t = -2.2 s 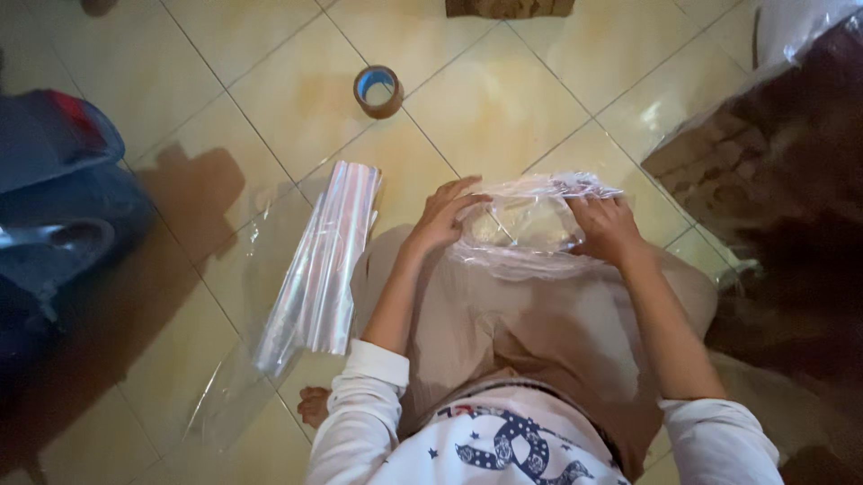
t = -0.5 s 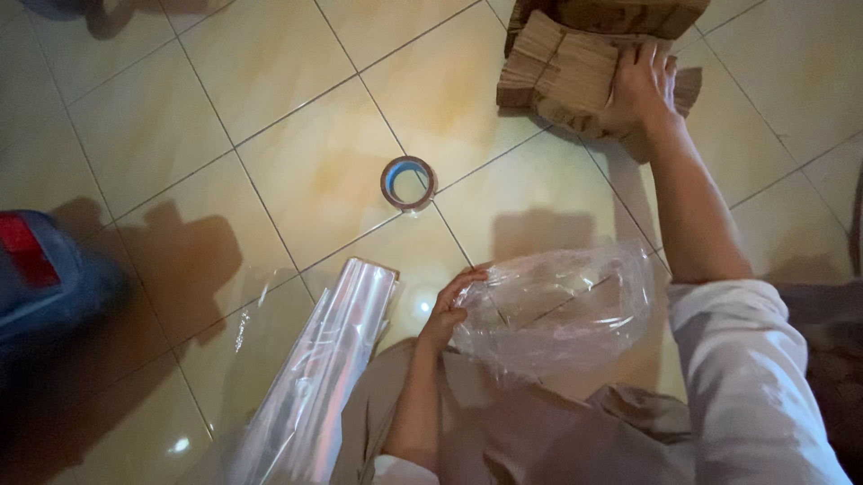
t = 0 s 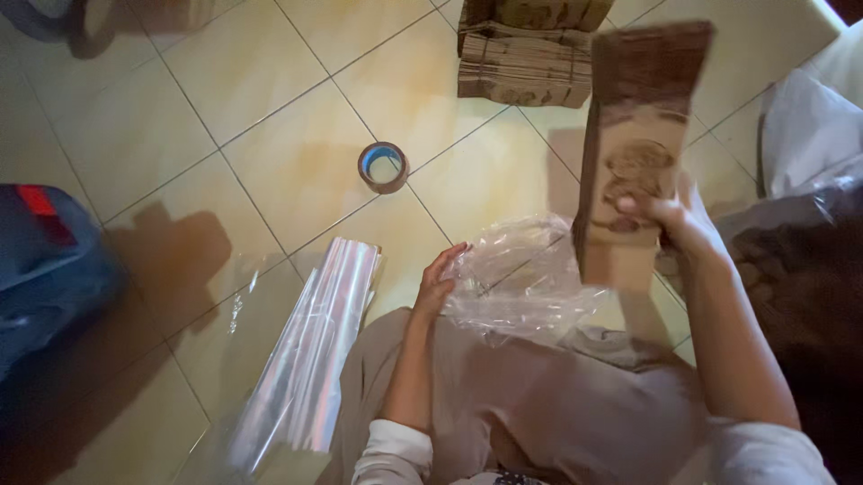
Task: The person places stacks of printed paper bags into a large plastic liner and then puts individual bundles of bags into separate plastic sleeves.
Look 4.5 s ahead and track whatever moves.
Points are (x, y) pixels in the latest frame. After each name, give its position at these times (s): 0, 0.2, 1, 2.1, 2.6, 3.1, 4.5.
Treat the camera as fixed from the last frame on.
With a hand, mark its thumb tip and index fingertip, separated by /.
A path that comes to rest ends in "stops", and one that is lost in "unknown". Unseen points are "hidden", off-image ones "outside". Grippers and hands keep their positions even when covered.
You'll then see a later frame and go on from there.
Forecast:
clear plastic bag: (519, 276) (517, 276) (548, 333) (564, 383) (575, 396) (576, 382) (561, 376)
bundle of brown paper bags: (636, 155) (653, 251) (575, 392) (596, 391) (605, 394) (594, 380) (582, 391)
left hand: (451, 291)/(462, 248) (465, 291)/(469, 236) (538, 417)/(571, 405) (476, 407)/(469, 372) (482, 469)/(496, 446) (501, 431)/(501, 422) (474, 340)/(421, 314)
right hand: (624, 207)/(649, 152) (665, 278)/(655, 253) (578, 361)/(562, 357) (586, 371)/(575, 343) (582, 388)/(596, 352) (567, 365)/(562, 347) (560, 378)/(554, 360)

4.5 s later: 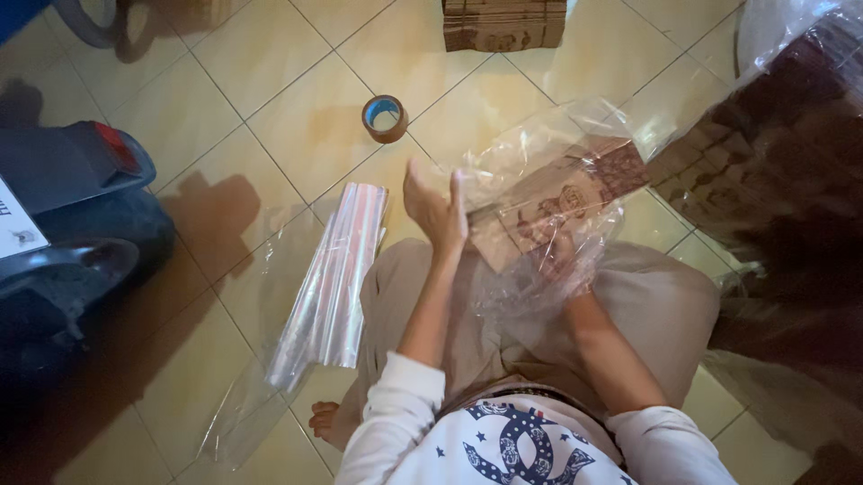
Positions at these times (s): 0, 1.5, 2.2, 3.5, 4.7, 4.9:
clear plastic bag: (546, 209) (550, 244) (530, 182) (529, 164) (511, 212) (511, 213)
bundle of brown paper bags: (560, 202) (521, 199) (524, 196) (522, 183) (513, 216) (511, 217)
left hand: (465, 178)/(420, 166) (572, 323)/(583, 306) (475, 156)/(465, 137) (431, 145)/(435, 136) (419, 186)/(405, 178) (471, 208)/(476, 199)
right hand: (549, 222)/(543, 212) (520, 227)/(521, 222) (564, 213)/(549, 183) (629, 142)/(635, 140) (578, 163)/(598, 149) (547, 181)/(543, 174)

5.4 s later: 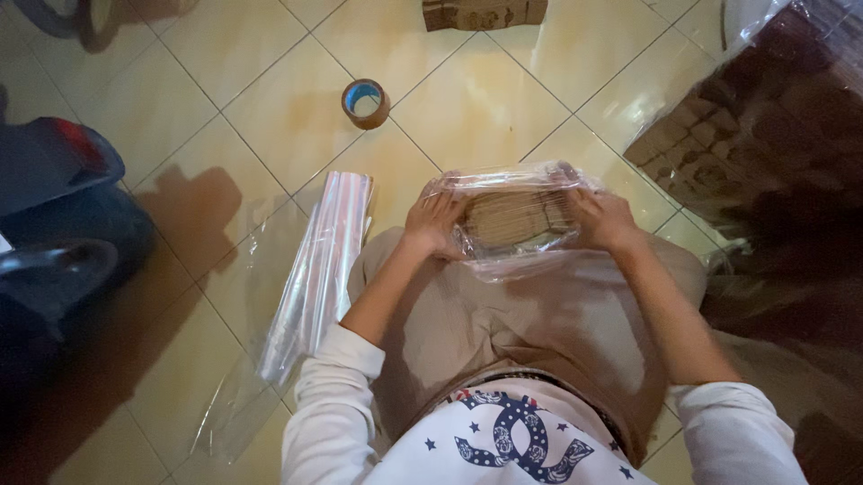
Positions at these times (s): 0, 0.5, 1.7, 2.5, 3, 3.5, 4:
clear plastic bag: (515, 220) (523, 203) (528, 230) (528, 230) (532, 240) (544, 243) (547, 238)
bundle of brown paper bags: (516, 220) (521, 207) (530, 244) (530, 244) (530, 244) (530, 244) hidden
bundle of brown paper bags: (484, 13) (484, 13) outside (488, 26) (654, 1) (559, 199) (559, 273)
left hand: (469, 268)/(472, 191) (460, 212)/(476, 174) (475, 205)/(442, 148) (463, 189)/(450, 149) (482, 224)/(481, 208) (487, 260)/(466, 199) (475, 262)/(459, 195)
right hand: (567, 233)/(548, 183) (574, 223)/(550, 151) (517, 72)/outside (530, 127)/(546, 78) (642, 166)/(639, 137) (549, 242)/(557, 168) (577, 254)/(566, 186)

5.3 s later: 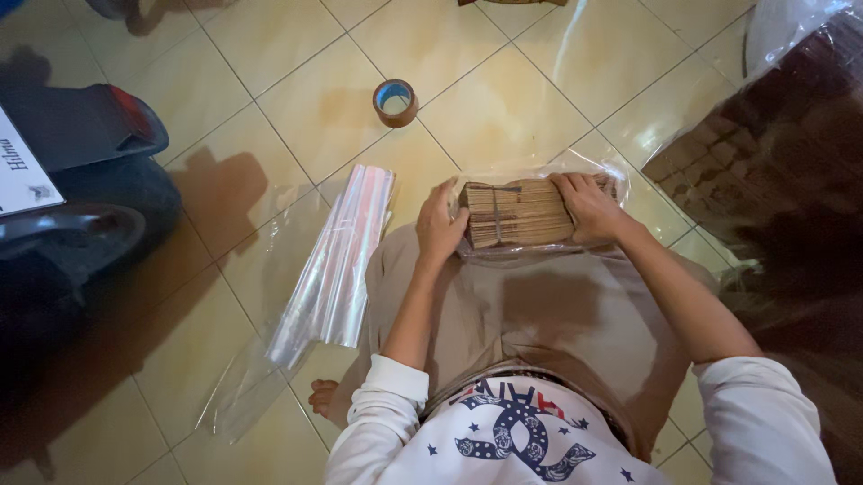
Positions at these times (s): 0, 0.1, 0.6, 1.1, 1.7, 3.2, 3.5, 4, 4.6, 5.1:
clear plastic bag: (537, 218) (535, 218) (537, 216) (538, 213) (539, 209) (533, 203) (532, 204) (527, 204) (531, 205) (535, 201)
left hand: (459, 212)/(453, 178) (460, 203)/(449, 182) (447, 203)/(447, 194) (455, 224)/(438, 219) (477, 201)/(450, 189) (460, 168)/(435, 153) (429, 186)/(434, 193) (441, 200)/(450, 209) (447, 206)/(453, 201) (447, 173)/(434, 156)
right hand: (563, 239)/(552, 176) (562, 243)/(553, 177) (563, 245)/(549, 178) (560, 243)/(557, 176) (561, 244)/(550, 176) (552, 231)/(544, 173) (557, 236)/(534, 180) (544, 232)/(528, 181) (549, 233)/(528, 185) (597, 189)/(625, 158)

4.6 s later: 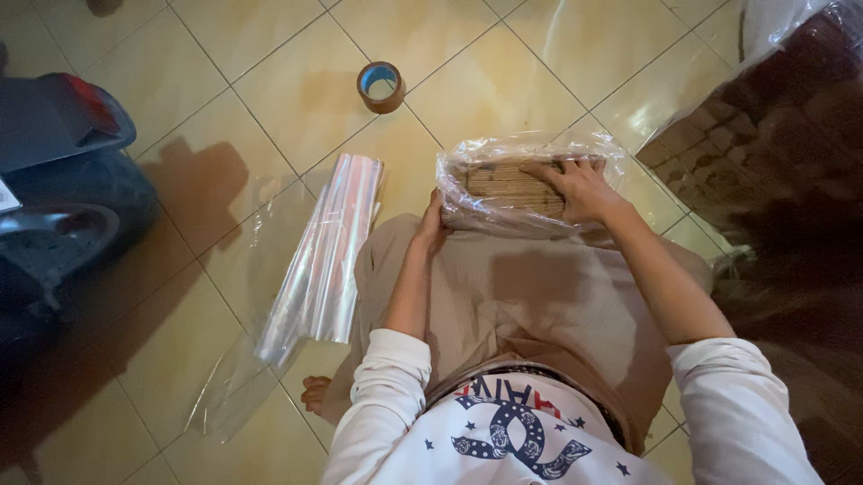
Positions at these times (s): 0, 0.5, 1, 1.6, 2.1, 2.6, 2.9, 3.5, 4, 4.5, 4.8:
clear plastic bag: (526, 186) (530, 183) (538, 170) (519, 192) (526, 184) (528, 204) stops
bundle of brown paper bags: hidden hidden hidden hidden hidden hidden outside outside outside (483, 73) (481, 65)
left hand: (439, 190)/(446, 184) (438, 155)/(424, 137) (440, 176)/(450, 135) (446, 229)/(453, 153) (489, 234)/(488, 195) (468, 128)/(473, 116) (465, 128)/(463, 113) (464, 151)/(456, 125) (467, 142)/(457, 118) (463, 137)/(425, 111) (461, 140)/(427, 112)
right hand: (545, 215)/(523, 166) (594, 169)/(624, 135) (632, 137)/(633, 118) (580, 211)/(570, 146) (553, 204)/(552, 178) (602, 152)/(589, 124) (585, 58)/(586, 22) outside outside (507, 112)/(481, 71) (497, 4)/outside

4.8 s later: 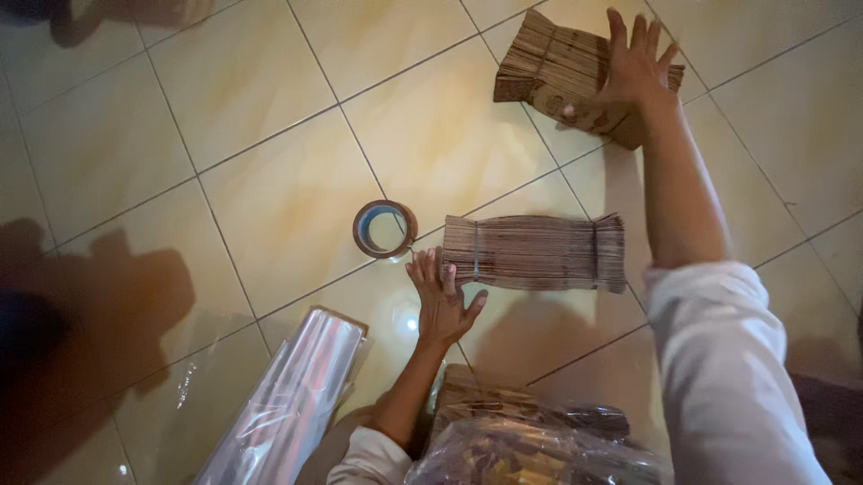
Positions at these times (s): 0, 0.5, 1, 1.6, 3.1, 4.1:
clear plastic bag: (539, 445) (539, 445) (539, 445) (546, 426) (600, 399) (614, 412)
bundle of brown paper bags: (587, 81) (580, 108) (675, 209) (671, 433) (666, 456) (665, 477)
left hand: (486, 293)/(450, 265) (491, 274)/(457, 245) (496, 261)/(475, 214) (516, 414)/(503, 384) (505, 335)/(509, 328) (514, 331)/(512, 332)
right hand: (571, 118)/(612, 12) (571, 139)/(604, 64) (695, 282)/(769, 128) (701, 470)/(673, 362) (661, 477)/(716, 389) (649, 475)/(704, 410)

